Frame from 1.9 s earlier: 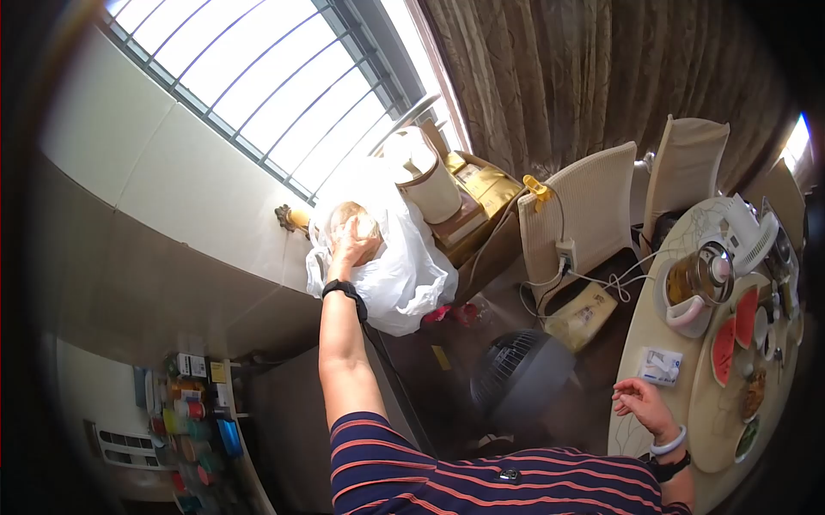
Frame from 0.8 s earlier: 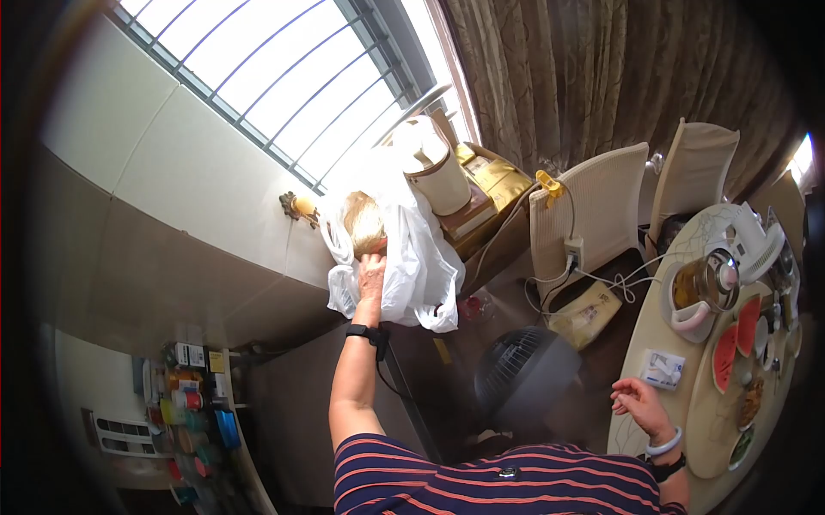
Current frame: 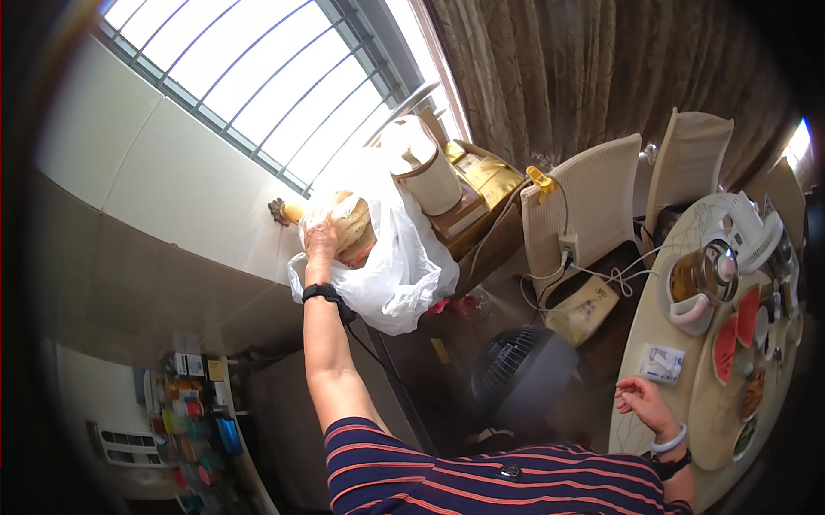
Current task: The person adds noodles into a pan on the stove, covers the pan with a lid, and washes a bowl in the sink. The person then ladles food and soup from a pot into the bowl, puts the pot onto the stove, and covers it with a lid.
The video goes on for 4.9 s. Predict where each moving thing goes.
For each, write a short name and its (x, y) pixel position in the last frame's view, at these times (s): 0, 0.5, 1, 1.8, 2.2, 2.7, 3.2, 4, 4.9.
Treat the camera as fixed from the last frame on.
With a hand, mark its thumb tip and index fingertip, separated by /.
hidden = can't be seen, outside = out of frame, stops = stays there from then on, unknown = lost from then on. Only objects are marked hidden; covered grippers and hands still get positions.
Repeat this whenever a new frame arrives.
dried rice noodles: (346, 221) (347, 221) (348, 221) (334, 232) (327, 240) (289, 195) hidden hidden hidden
left hand: (339, 226)/(335, 208) (341, 218)/(343, 194) (342, 223)/(333, 201) (310, 233)/(302, 219) (300, 245)/(294, 229) (272, 197)/(257, 187) (712, 389)/(690, 279) unknown
right hand: (624, 392)/(620, 384) (624, 394)/(620, 385) (625, 392)/(621, 384) (626, 393)/(622, 385) (634, 405)/(630, 397) unknown

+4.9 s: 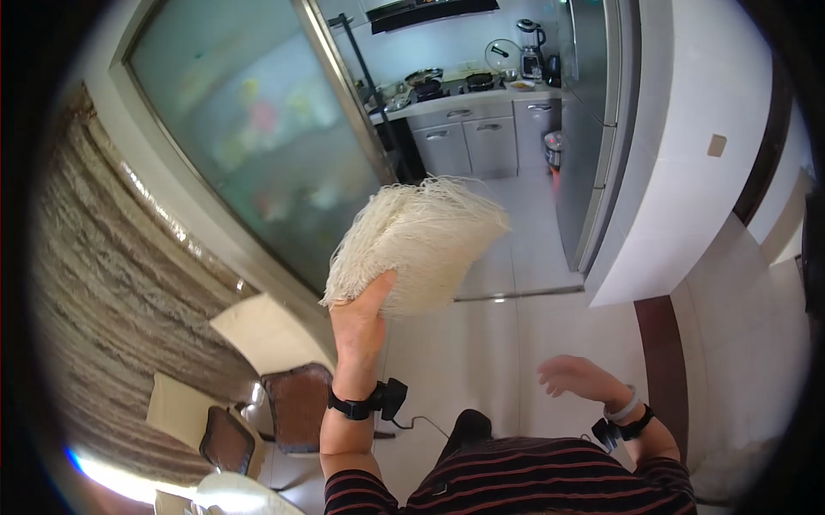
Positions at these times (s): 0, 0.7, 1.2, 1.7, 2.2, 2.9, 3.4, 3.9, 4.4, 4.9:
dried rice noodles: (415, 245) (483, 95) (455, 73) (410, 62) (386, 60) (393, 60) (407, 60) (412, 61) (403, 53) (394, 56)
long metal spatula: hidden hidden hidden (416, 80) (416, 80) (421, 72) (429, 63) (431, 63) (430, 64) (431, 71)
left hand: (390, 272)/(366, 237) (471, 101)/(465, 93) (448, 77)/(444, 73) (407, 63)/(400, 61) (383, 62)/(377, 61) (391, 59)/(390, 58) (400, 56)/(402, 58) (409, 57)/(409, 55) (399, 49)/(399, 49) (384, 55)/(386, 55)
right hand: (553, 375)/(541, 368) (548, 176)/(543, 177) (499, 102)/(495, 104) (448, 72)/(445, 76) (413, 86)/(411, 89) (420, 73)/(420, 75) (430, 65)/(431, 66) (434, 65)/(434, 66) (434, 65)/(436, 66) (440, 68)/(439, 66)

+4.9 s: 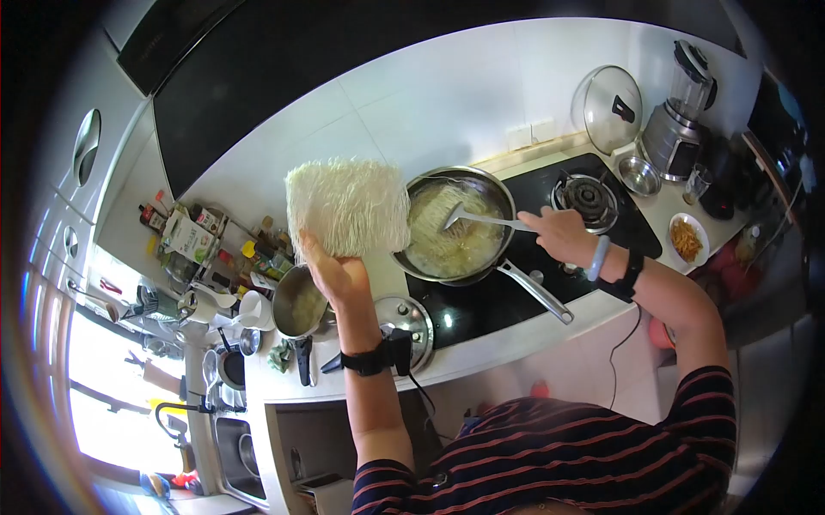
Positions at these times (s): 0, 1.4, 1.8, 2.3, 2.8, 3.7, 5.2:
dried rice noodles: (347, 209) (320, 279) (317, 284) (318, 284) (319, 291) (318, 300) (321, 302)
long metal spatula: (492, 220) (484, 225) (471, 252) (475, 237) (481, 225) (436, 226) (483, 232)
left hand: (302, 229)/(307, 210) (281, 313)/(289, 290) (278, 318)/(284, 295) (279, 317)/(288, 294) (279, 324)/(288, 301) (281, 331)/(287, 313) (282, 331)/(291, 311)
right hand: (540, 232)/(532, 216) (528, 228)/(531, 228) (526, 247)/(521, 241) (534, 235)/(538, 233) (542, 224)/(546, 223) (499, 222)/(500, 217) (553, 225)/(555, 223)

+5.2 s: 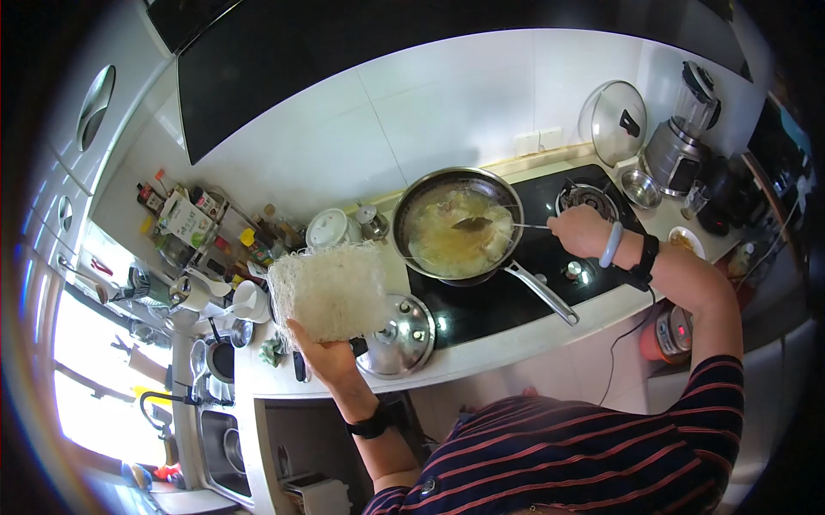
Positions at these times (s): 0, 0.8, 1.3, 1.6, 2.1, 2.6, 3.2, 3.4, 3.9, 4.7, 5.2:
dried rice noodles: (329, 292) (329, 285) (378, 226) (422, 195) (437, 188) (446, 175) (463, 168) (451, 166) (453, 164) (447, 178) (441, 198)
long metal spatula: (512, 225) (533, 239) (540, 238) (580, 241) stops
left hand: (287, 320)/(296, 300) (288, 309)/(295, 288) (331, 237)/(344, 216) (374, 198)/(394, 179) (415, 189)/(413, 179) (370, 196)/(421, 174) (410, 195)/(405, 185) (429, 181)/(430, 163) (464, 179)/(459, 166) (454, 190)/(440, 193) (449, 216)/(443, 213)
right hand: (564, 229)/(565, 227) (576, 261)/(570, 239) (530, 247)/(529, 211) (449, 186)/(441, 187) (445, 188)/(446, 184) (462, 172)/(460, 161) (481, 166)/(481, 158) (473, 175)/(468, 164) (471, 176)/(471, 162) (459, 179)/(461, 175) (468, 184)/(468, 176)

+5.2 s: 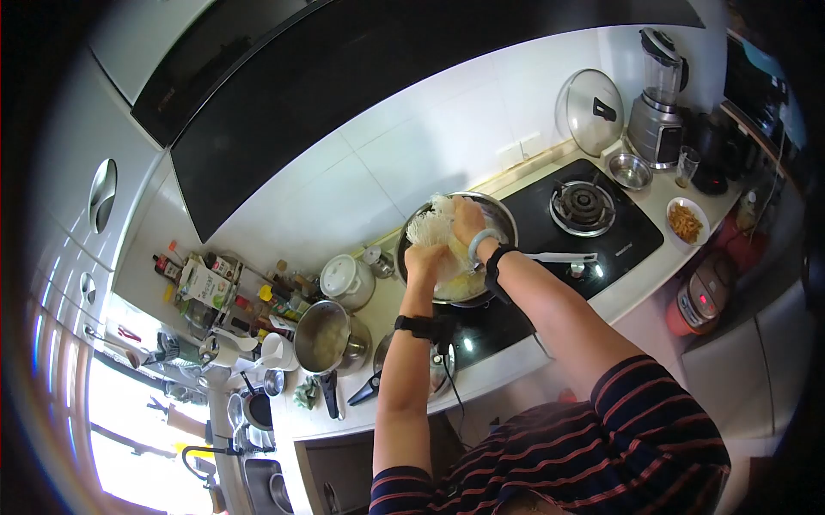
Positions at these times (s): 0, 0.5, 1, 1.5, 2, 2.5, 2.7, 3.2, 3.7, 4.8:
dried rice noodles: (433, 228) (412, 262) (376, 274) (434, 247) (489, 216) (546, 178) (562, 177) (591, 208) (596, 221) (590, 234)
long metal spatula: (536, 257) (536, 257) (536, 257) (536, 257) (536, 257) (536, 257) (564, 227) (479, 282) (445, 270) (461, 274)
left hand: (443, 243)/(438, 241) (419, 274)/(417, 263) (391, 283)/(388, 270) (440, 250)/(441, 239) (465, 200)/(475, 217) (544, 256)/(541, 241) (574, 258)/(567, 256) (443, 342)/(447, 320) (400, 334)/(406, 312) (420, 325)/(426, 305)
right hand: (456, 209)/(455, 202) (461, 189)/(456, 184) (449, 227)/(445, 217) (441, 240)/(432, 248) (493, 209)/(476, 209) (550, 172)/(524, 169) (570, 171)/(541, 170) (596, 200)/(569, 198) (603, 216)/(577, 211) (596, 229)/(573, 224)

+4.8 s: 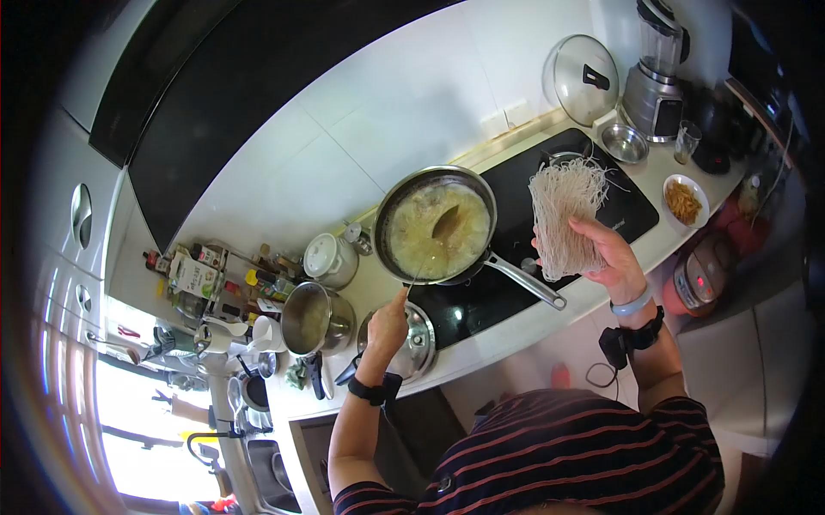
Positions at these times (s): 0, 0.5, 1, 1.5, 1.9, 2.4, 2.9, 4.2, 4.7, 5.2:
dried rice noodles: (569, 219) (567, 216) (558, 211) (540, 207) (526, 204) (548, 206) (558, 206) (449, 237) stops
long metal spatula: (420, 264) (422, 275) (409, 266) (415, 279) (411, 275) (381, 294) (403, 277) (379, 283) (414, 284) (419, 269)
left hand: (394, 308)/(400, 287) (392, 323)/(401, 301) (386, 311)/(390, 289) (396, 325)/(399, 298) (396, 317)/(399, 292) (344, 326)/(353, 309) (381, 312)/(390, 295) (364, 333)/(364, 318) (385, 331)/(388, 316) (387, 327)/(394, 308)

